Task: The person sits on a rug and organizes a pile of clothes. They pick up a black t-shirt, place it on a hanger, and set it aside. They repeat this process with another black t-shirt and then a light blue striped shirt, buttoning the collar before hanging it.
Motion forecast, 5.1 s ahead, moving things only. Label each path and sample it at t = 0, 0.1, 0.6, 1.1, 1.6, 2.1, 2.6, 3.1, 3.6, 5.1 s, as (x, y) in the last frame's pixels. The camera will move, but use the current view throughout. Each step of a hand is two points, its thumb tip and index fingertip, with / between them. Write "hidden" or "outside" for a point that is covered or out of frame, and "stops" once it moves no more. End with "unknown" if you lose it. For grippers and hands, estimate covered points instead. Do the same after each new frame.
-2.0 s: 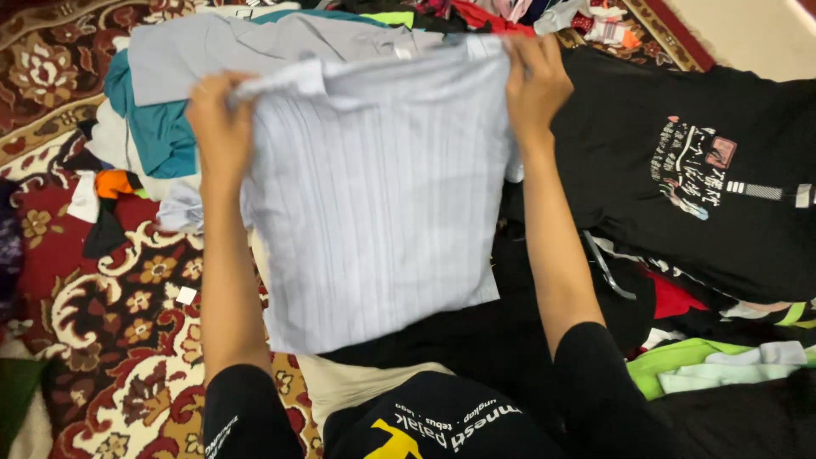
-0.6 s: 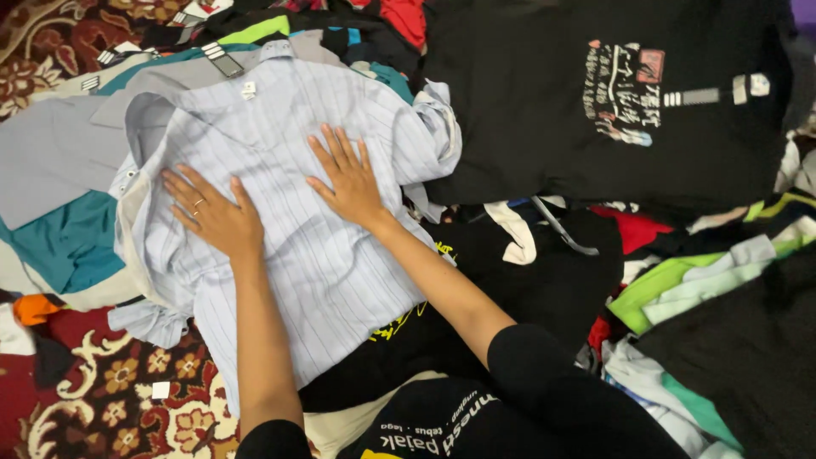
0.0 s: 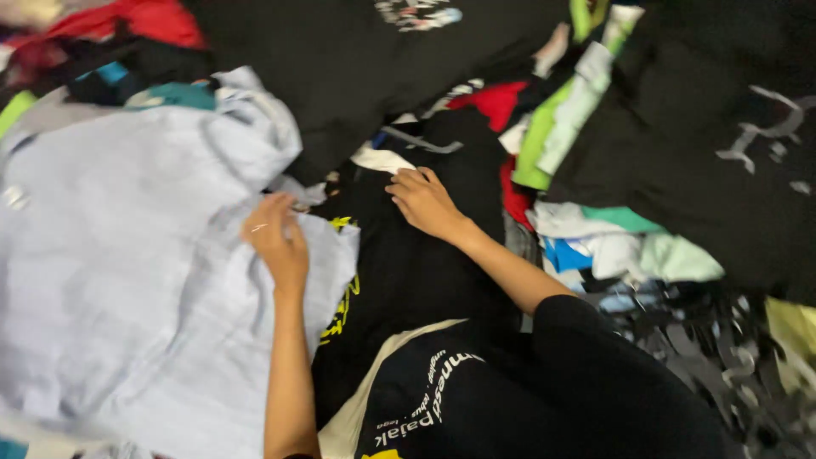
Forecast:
light blue striped shirt: (147, 261) (147, 261) (147, 261) (147, 261) (147, 261) (147, 261) (147, 261) (147, 261) (201, 273) (201, 307)
black hanger with metal hook: (398, 135) (398, 135) (399, 138) (386, 179) (387, 243) (231, 203) (200, 235) (176, 220) (93, 131) outside
left hand: (289, 214)/(293, 201) (346, 196)/(358, 191) (357, 169)/(333, 148) (313, 173)/(314, 143) (347, 237)/(346, 217) (248, 263)/(211, 248) (221, 295)/(205, 268) (127, 325)/(120, 310) outside outside
right hand: (392, 201)/(389, 193) (421, 204)/(417, 199) (400, 153)/(388, 130) (448, 204)/(437, 189) (470, 244)/(455, 228) (338, 236)/(325, 216) (263, 242)/(238, 219) (212, 200)/(196, 186) (135, 127)/(122, 95) (44, 258)/(38, 256)

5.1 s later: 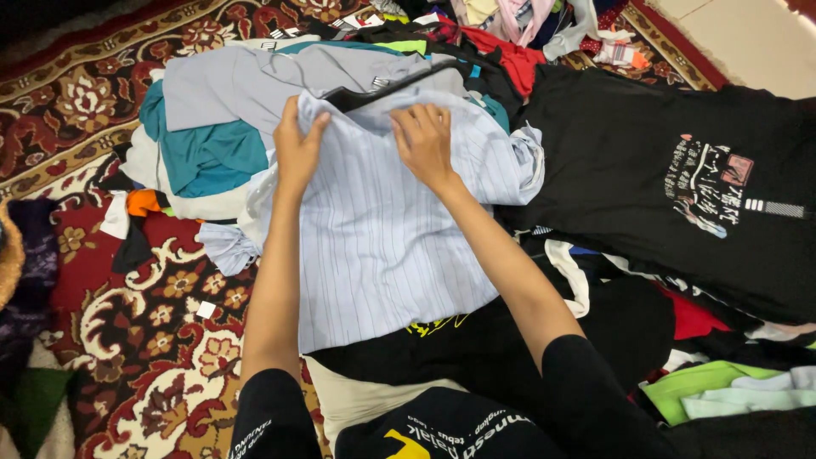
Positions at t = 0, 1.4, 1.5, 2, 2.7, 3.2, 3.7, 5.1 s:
black hanger with metal hook: (347, 98) (343, 116) (341, 118) (335, 130) (318, 148) (326, 149) (313, 150) (313, 155)
left hand: (325, 116)/(313, 102) (315, 124)/(300, 110) (313, 118)/(299, 116) (295, 128)/(309, 99) (260, 127)/(270, 136) (288, 142)/(261, 127) (267, 149)/(268, 142) (264, 164)/(264, 153)
right hand: (391, 120)/(391, 117) (421, 105)/(422, 85) (424, 106)/(423, 96) (423, 119)/(419, 111) (412, 130)/(400, 122) (393, 132)/(419, 98) (382, 127)/(434, 92) (402, 131)/(410, 117)

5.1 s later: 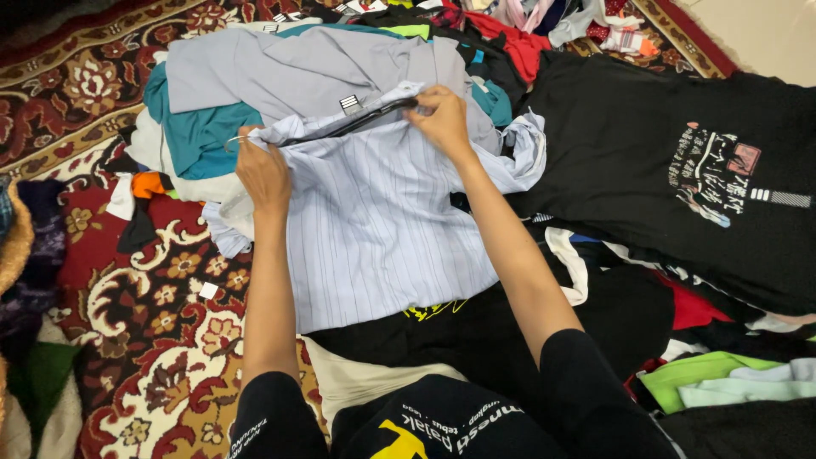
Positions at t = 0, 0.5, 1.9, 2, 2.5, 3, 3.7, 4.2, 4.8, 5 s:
light blue striped shirt: (379, 219) (379, 219) (372, 207) (374, 202) (374, 194) (378, 202) (382, 232) (368, 237) stops
black hanger with metal hook: (312, 136) (314, 141) (370, 79) (371, 69) (352, 65) (355, 75) (355, 145) (354, 154) (365, 152) (365, 154)
left hand: (263, 144)/(263, 134) (276, 146)/(269, 138) (253, 120)/(253, 125) (255, 110)/(255, 114) (326, 126)/(310, 99) (285, 206)/(284, 212) (269, 278)/(257, 276) (336, 175)/(337, 172) (326, 159)/(319, 162) (314, 150)/(305, 148)
right hand: (402, 114)/(410, 100) (407, 98)/(411, 95) (425, 89)/(434, 85) (428, 80)/(434, 73) (408, 115)/(415, 86) (457, 173)/(471, 170) (478, 231)/(482, 216) (385, 168)/(377, 146) (396, 161)/(397, 150) (390, 167)/(394, 151)

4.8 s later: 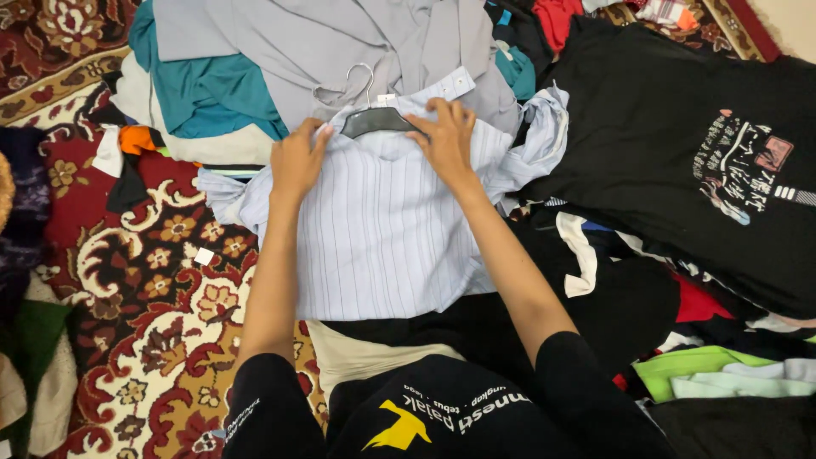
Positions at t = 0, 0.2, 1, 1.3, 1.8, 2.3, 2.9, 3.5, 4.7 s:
black hanger with metal hook: (375, 121) (374, 123) (379, 128) (382, 130) (390, 133) (387, 129) (388, 129) (382, 136) (382, 136)
left hand: (331, 127)/(324, 128) (318, 115)/(309, 112) (347, 129)/(341, 110) (343, 133)/(356, 113) (350, 120)/(358, 115) (353, 129)/(342, 126) (240, 127)/(232, 120) (253, 146)/(260, 142) (270, 148)/(280, 146)
right hand: (408, 133)/(410, 121) (401, 140)/(407, 122) (414, 148)/(417, 134) (401, 146)/(405, 127) (407, 148)/(415, 133) (416, 145)/(415, 129) (412, 144)/(415, 130) (456, 117)/(449, 110) (454, 116)/(452, 117)

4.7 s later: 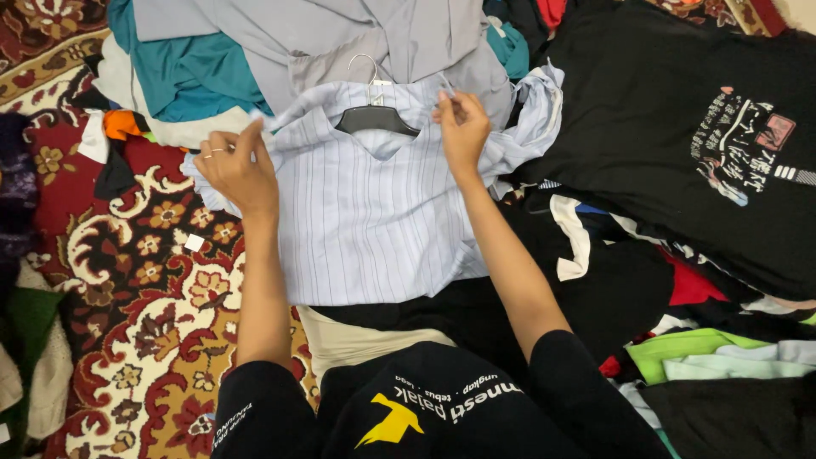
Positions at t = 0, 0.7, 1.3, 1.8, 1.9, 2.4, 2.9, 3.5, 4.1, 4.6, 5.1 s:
light blue striped shirt: (367, 207) (350, 209) (346, 202) (347, 198) (343, 197) (341, 195) stops
left hand: (251, 128)/(261, 126) (427, 182)/(427, 190) (417, 140)/(419, 144) (399, 107)/(396, 102) (400, 111)/(392, 100) (396, 112)/(394, 111) (400, 107)/(392, 103) (399, 111)/(394, 102) (406, 117)/(401, 101) (406, 110)/(402, 102) (396, 109)/(401, 108)
right hand: (442, 94)/(440, 95) (440, 104)/(443, 101) (446, 100)/(449, 98) (421, 118)/(426, 111) (416, 117)/(419, 111) (429, 116)/(432, 107) (390, 137)/(412, 98) (409, 131)/(407, 106) (411, 129)/(421, 103) (419, 131)/(428, 122) (406, 130)/(413, 120)

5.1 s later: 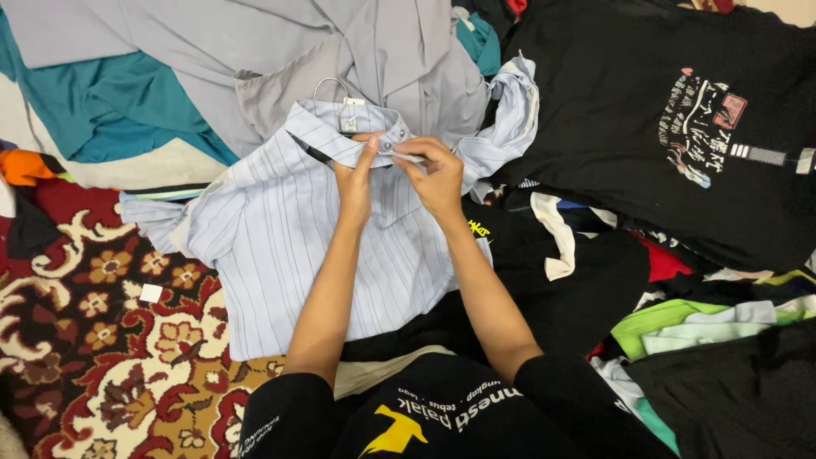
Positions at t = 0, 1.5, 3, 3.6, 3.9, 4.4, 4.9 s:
light blue striped shirt: (324, 236) (324, 238) (324, 240) (323, 241) (325, 239) (315, 241) (347, 239)
black hanger with metal hook: (330, 149) (330, 149) (330, 149) (330, 149) (330, 149) (342, 159) (381, 131)
left hand: (376, 136)/(381, 133) (389, 146)/(371, 140) (399, 157)/(394, 144) (393, 149)/(389, 140) (359, 139)/(356, 136) (351, 143)/(349, 138) (237, 131)/(240, 132)
right hand: (390, 158)/(397, 148) (388, 146)/(380, 138) (400, 149)/(398, 124) (392, 145)/(392, 138) (417, 134)/(413, 114) (336, 118)/(340, 99) (401, 72)/(402, 68)

